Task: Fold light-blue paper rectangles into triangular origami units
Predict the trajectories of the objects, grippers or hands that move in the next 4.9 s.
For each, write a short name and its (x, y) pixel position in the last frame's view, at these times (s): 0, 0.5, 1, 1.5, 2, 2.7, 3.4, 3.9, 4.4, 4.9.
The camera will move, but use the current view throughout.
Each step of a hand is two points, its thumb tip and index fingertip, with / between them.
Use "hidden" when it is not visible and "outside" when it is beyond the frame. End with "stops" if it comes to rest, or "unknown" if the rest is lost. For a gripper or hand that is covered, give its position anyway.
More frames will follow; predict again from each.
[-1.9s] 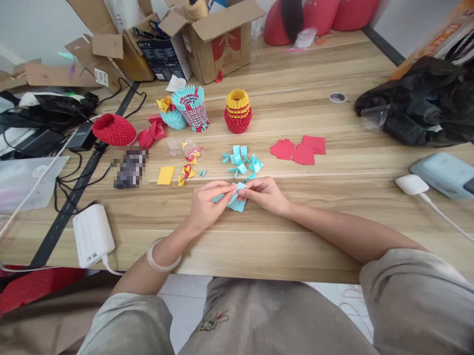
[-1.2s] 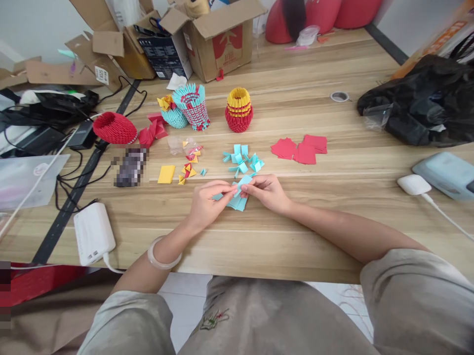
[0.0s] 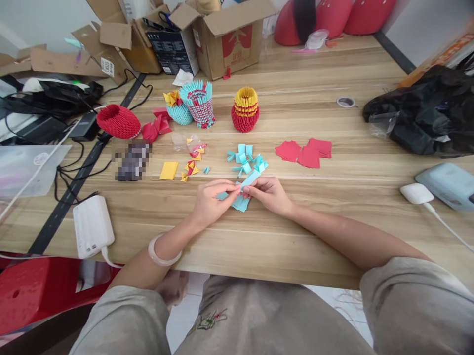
light-blue paper rectangle: (251, 177) (239, 187) (239, 187) (241, 188) (239, 191) (241, 183) (239, 183) (240, 188) (256, 177) (255, 194)
left hand: (238, 190)/(240, 191) (240, 193)/(239, 178) (234, 189)/(235, 189) (237, 188)/(239, 191) (241, 191)/(237, 194) (242, 192)/(239, 186) (240, 189)/(238, 191) (242, 190)/(235, 192) (243, 204)/(243, 191) (243, 211)/(246, 195)
right hand: (243, 190)/(244, 194) (242, 195)/(244, 198) (246, 191)/(249, 192) (244, 194)/(241, 191) (242, 197)/(241, 192) (246, 186)/(248, 183) (245, 186)/(246, 187) (245, 185)/(247, 187) (260, 159)/(256, 161) (264, 157)/(256, 163)

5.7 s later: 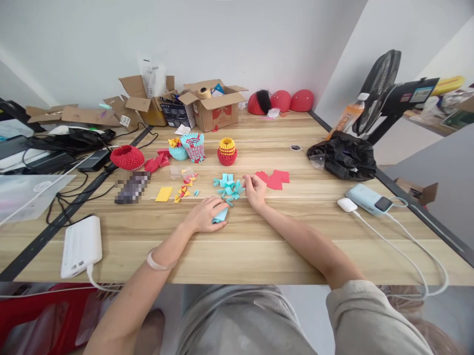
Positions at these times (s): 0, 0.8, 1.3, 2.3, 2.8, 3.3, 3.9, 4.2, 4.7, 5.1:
light-blue paper rectangle: (221, 214) (220, 196) (221, 200) (224, 205) (223, 206) (224, 205) (223, 206) (226, 205) stops
left hand: (225, 221)/(228, 209) (214, 196)/(213, 196) (221, 200)/(212, 196) (223, 207)/(222, 202) (222, 208)/(223, 202) (222, 207)/(225, 201) (222, 207)/(226, 201) (225, 209)/(226, 206) stops
right hand: (247, 175)/(243, 181) (236, 186)/(235, 185) (226, 200)/(227, 203) (223, 205)/(227, 203) (224, 200)/(225, 206) (225, 199)/(227, 206) (226, 198)/(228, 207) (228, 196)/(232, 206) (227, 197)/(229, 205) (225, 199)/(229, 207)

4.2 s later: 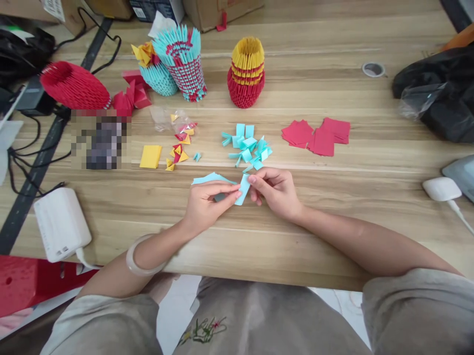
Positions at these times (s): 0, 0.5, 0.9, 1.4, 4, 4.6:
light-blue paper rectangle: (243, 188) (241, 187) (241, 186) (242, 184) (216, 179) (233, 192)
left hand: (240, 194)/(243, 189) (238, 194)/(241, 192) (236, 193)/(240, 193) (238, 195)/(239, 192) (226, 183)/(216, 172) (229, 188)/(224, 193)
right hand: (248, 177)/(252, 191) (246, 178)/(247, 188) (241, 182)/(247, 192) (239, 186)/(248, 194) unknown

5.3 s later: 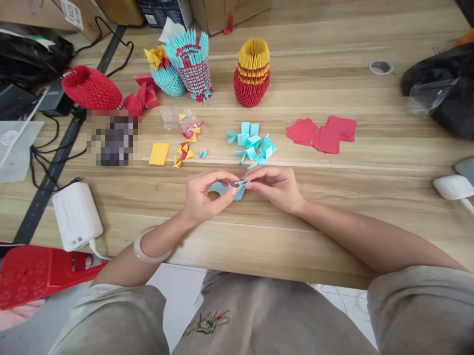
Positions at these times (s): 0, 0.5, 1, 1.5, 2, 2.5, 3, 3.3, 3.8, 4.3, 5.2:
light-blue paper rectangle: (241, 183) (243, 183) (243, 185) (243, 183) (243, 182) (253, 168) (268, 163) (277, 160) (294, 154) stops
light-blue paper rectangle: hidden hidden hidden hidden hidden (224, 184) (221, 186) (224, 183) (221, 171) (239, 188) (242, 187)
left hand: (239, 189)/(239, 182) (242, 188)/(240, 186) (242, 188)/(241, 187) (241, 187)/(241, 188) (241, 186)/(239, 188) (239, 193)/(235, 179) (226, 197)/(230, 183) (227, 190)/(226, 182) (225, 173)/(223, 173) (244, 192)/(237, 183) (242, 192)/(243, 180)
right hand: (245, 188)/(244, 184) (246, 186)/(245, 184) (246, 187)/(242, 185) (246, 186)/(242, 182) (247, 184)/(246, 184) (258, 169)/(260, 174) (259, 157)/(270, 166) (258, 158)/(269, 166) (254, 166)/(263, 173) (242, 194)/(244, 197) (244, 187)/(249, 195)

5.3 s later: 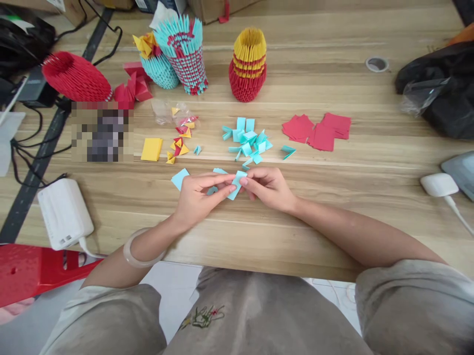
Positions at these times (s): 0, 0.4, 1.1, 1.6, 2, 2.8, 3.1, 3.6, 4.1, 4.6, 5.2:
light-blue paper rectangle: (237, 184) (238, 183) (241, 178) (230, 179) (233, 182) (236, 184) (235, 183) (236, 184) (237, 184) (285, 141) (285, 141)
light-blue paper rectangle: hidden hidden hidden hidden hidden hidden hidden hidden hidden (196, 188) (238, 273)
left hand: (236, 188)/(238, 176) (235, 188)/(239, 176) (235, 184)/(237, 178) (229, 180)/(229, 171) (227, 182)/(228, 185) (234, 189)/(234, 182) (237, 189)/(235, 185) (236, 188)/(233, 190) (236, 188)/(233, 192) (211, 197)/(212, 164) (187, 187)/(198, 176)
right hand: (239, 181)/(243, 193) (239, 180)/(243, 195) (236, 186)/(239, 195) (240, 180)/(241, 187) (238, 185)/(241, 186) (239, 189)/(237, 186) (241, 184)/(237, 183) (241, 185)/(236, 185) (243, 186)/(245, 190) (257, 158)/(274, 178) (240, 192)/(262, 200)

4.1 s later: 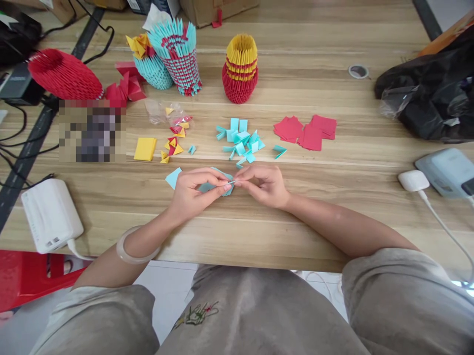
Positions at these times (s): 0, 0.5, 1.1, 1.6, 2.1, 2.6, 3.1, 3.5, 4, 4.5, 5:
light-blue paper rectangle: (231, 182) (275, 142) stops
light-blue paper rectangle: (173, 177) (177, 179) (180, 180) (192, 175) (226, 173) (234, 160) (237, 157) (240, 155) (223, 179) (225, 180) (234, 180)
light-blue paper rectangle: hidden (191, 186) (232, 266) (232, 266) (232, 266) (241, 267) (233, 204) (214, 178) hidden hidden hidden
left hand: (230, 186)/(227, 189) (206, 195)/(206, 164) (182, 187)/(193, 176) (210, 176)/(201, 168) (225, 182)/(216, 168) (231, 275)/(261, 274) (227, 206)/(241, 204) (209, 186)/(222, 178) (229, 185)/(227, 188) (230, 184)/(215, 178) (230, 187)/(229, 177)
right hand: (236, 184)/(238, 188) (249, 157)/(266, 176) (234, 189)/(255, 197) (232, 188)/(239, 189) (234, 173)/(240, 178) (241, 161)/(246, 168) (244, 157)/(248, 162) (247, 155)/(250, 158) (233, 187)/(237, 186) (229, 191)/(231, 187) (230, 183)/(237, 181)

